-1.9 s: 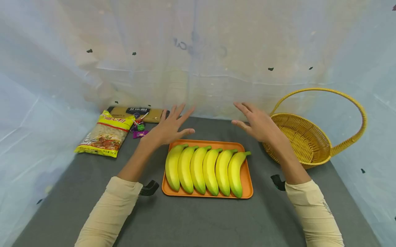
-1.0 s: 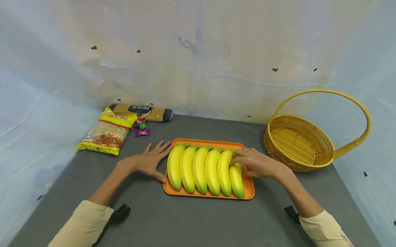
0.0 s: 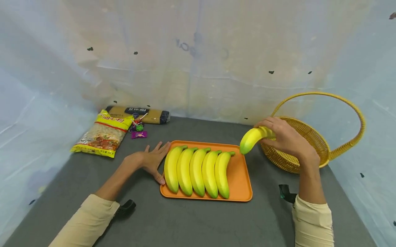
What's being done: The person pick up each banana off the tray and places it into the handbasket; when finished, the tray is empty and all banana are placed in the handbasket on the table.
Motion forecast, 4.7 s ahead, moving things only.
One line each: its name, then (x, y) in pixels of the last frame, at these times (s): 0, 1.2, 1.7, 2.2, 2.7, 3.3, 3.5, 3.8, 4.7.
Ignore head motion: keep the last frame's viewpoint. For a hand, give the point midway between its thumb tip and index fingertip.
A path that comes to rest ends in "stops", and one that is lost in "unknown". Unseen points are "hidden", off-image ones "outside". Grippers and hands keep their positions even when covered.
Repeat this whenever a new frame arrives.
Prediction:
yellow banana: (257, 134) (290, 133) (287, 131) (288, 130) (292, 130) stops
yellow banana: (221, 173) (221, 173) (221, 173) (221, 173) (221, 173) (221, 173) (221, 173) (225, 172) (240, 147)
right hand: (256, 137) (296, 137) (286, 136) (286, 136) (273, 128) (231, 158) (223, 165) (226, 166) (245, 149)

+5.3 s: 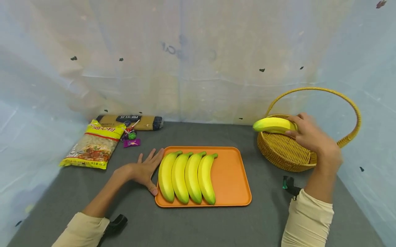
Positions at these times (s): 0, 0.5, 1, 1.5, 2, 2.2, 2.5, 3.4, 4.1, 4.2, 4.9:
yellow banana: (280, 123) (294, 125) (285, 136) (285, 135) (284, 134) (283, 133) (276, 129) stops
yellow banana: (205, 177) (205, 177) (205, 177) (205, 177) (205, 177) (205, 177) (205, 177) (205, 177) (213, 171) (216, 164) (277, 126)
right hand: (282, 127) (303, 130) (292, 140) (295, 139) (295, 139) (295, 136) (284, 125) (202, 167) (215, 168) (218, 163) (277, 129)

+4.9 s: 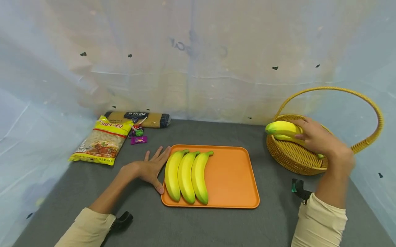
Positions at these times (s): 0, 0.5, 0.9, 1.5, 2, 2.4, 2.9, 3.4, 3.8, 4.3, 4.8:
yellow banana: (289, 128) (300, 140) (297, 146) (297, 145) (299, 147) stops
yellow banana: (198, 176) (198, 176) (198, 176) (198, 176) (198, 176) (198, 176) (198, 176) (210, 177) (212, 170) (239, 136) (286, 125)
right hand: (289, 130) (305, 144) (301, 148) (299, 144) (286, 139) (246, 148) (203, 175) (214, 175) (220, 167) (240, 138) (286, 128)

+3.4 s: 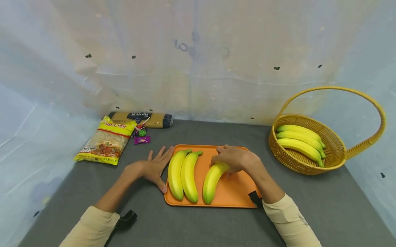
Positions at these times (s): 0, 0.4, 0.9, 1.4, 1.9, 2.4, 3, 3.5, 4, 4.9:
yellow banana: (212, 177) (214, 170) (241, 136) (288, 124) (309, 140) (304, 133) (302, 125) (300, 125) (301, 123) (305, 128)
right hand: (216, 174) (222, 166) (242, 138) (288, 128) (315, 144) (310, 136) (315, 130) (301, 130) (300, 130) (265, 124)

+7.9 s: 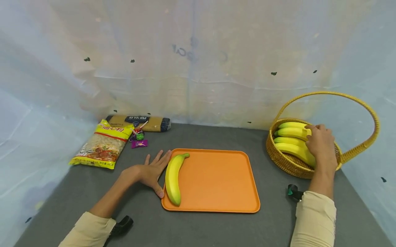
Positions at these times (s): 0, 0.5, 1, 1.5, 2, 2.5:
yellow banana: (172, 178) (172, 178) (172, 178) (172, 178) (171, 177) (190, 178)
right hand: (306, 132) (298, 119) (240, 126) (188, 174) (182, 185) (190, 183)

